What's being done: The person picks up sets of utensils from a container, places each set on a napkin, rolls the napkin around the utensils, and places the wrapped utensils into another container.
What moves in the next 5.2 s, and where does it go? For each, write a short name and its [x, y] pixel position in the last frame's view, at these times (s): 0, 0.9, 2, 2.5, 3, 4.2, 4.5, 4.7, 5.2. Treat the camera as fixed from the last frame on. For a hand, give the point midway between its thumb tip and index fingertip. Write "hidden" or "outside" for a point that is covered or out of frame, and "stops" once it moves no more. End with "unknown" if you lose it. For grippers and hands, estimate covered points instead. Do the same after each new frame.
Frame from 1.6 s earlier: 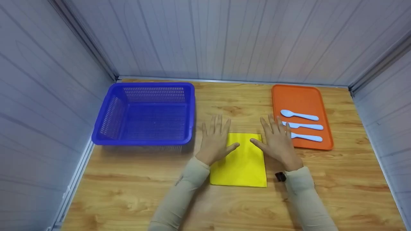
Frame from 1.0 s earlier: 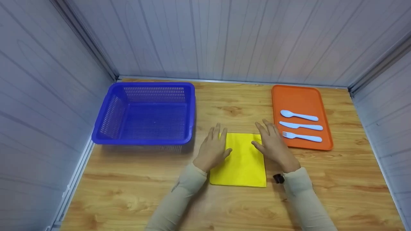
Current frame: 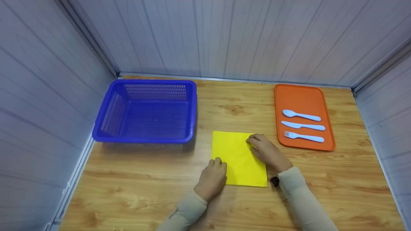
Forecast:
yellow napkin: [240, 159] [236, 145] [235, 142] stops
white plastic fork: [304, 137] [304, 137] [304, 137] [304, 137] [304, 137] [299, 134] [288, 126] [275, 121] [241, 121]
left hand: [220, 169] [218, 147] [219, 142] [243, 139] [276, 146] [280, 147] [268, 142] [248, 137] [217, 142]
right hand: [246, 143] [249, 140] [250, 141] [264, 134] [296, 134] [298, 134] [287, 128] [274, 124] [238, 120]

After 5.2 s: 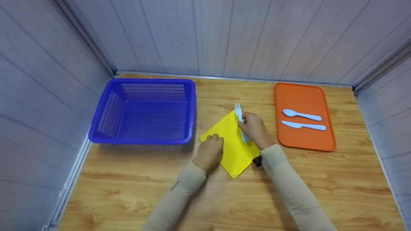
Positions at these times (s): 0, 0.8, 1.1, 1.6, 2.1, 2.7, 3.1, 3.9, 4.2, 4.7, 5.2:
white plastic fork: [241, 121] [229, 122] stops
white plastic knife: [304, 126] [304, 126] [304, 126] [304, 126] [304, 126] [304, 126] [304, 126] [300, 125] [300, 124] [296, 119] [273, 111]
left hand: [217, 142] [215, 146] [215, 145] [215, 145] [215, 145] [236, 135] [269, 136] [287, 145] [286, 144] [282, 142] [251, 132]
right hand: [238, 120] [227, 123] [226, 123] [226, 123] [226, 124] [245, 117] [276, 115] [301, 124] [301, 124] [297, 121] [271, 115]

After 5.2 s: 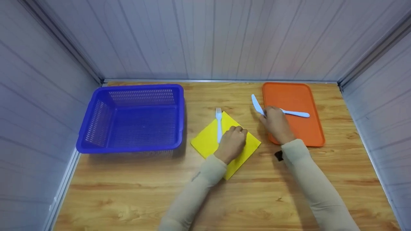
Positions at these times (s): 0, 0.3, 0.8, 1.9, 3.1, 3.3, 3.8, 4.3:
white plastic knife: [261, 111] [245, 114] [228, 120] [225, 122] stops
left hand: [241, 132] [217, 134] [207, 144] [207, 146] [225, 134] [241, 132] [270, 135] [273, 141]
right hand: [260, 115] [243, 116] [228, 123] [223, 125] [236, 118] [251, 114] [280, 111] [284, 112]

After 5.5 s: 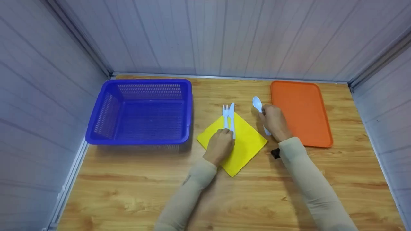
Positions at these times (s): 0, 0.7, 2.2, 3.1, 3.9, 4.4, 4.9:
yellow napkin: [234, 142] [234, 142] [234, 142] [231, 143] [231, 143] [231, 134] [232, 130]
white plastic spoon: [261, 113] [236, 119] [231, 113] stops
left hand: [230, 135] [214, 141] [224, 155] [223, 164] [214, 147] [215, 136] [213, 129]
right hand: [258, 112] [236, 118] [242, 141] [238, 159] [241, 156] [247, 141] [247, 134]

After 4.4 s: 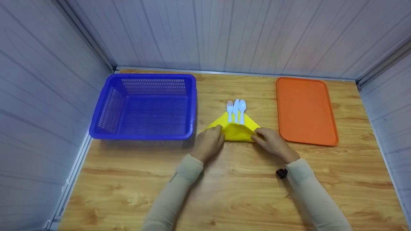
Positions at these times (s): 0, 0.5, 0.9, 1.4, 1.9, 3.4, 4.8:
left hand: [219, 132] [217, 125] [213, 126] [234, 133] [241, 138] unknown
right hand: [251, 138] [252, 131] [252, 130] [252, 130] [253, 130] [255, 129] [247, 129]

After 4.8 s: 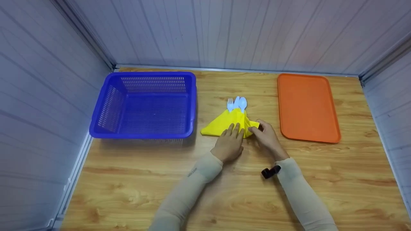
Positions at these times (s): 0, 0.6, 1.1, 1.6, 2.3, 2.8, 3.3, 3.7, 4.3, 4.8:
right hand: [248, 127] [245, 125] [244, 125] [239, 123] [236, 128] [237, 127] [236, 128] [236, 128] [228, 129] [228, 130]

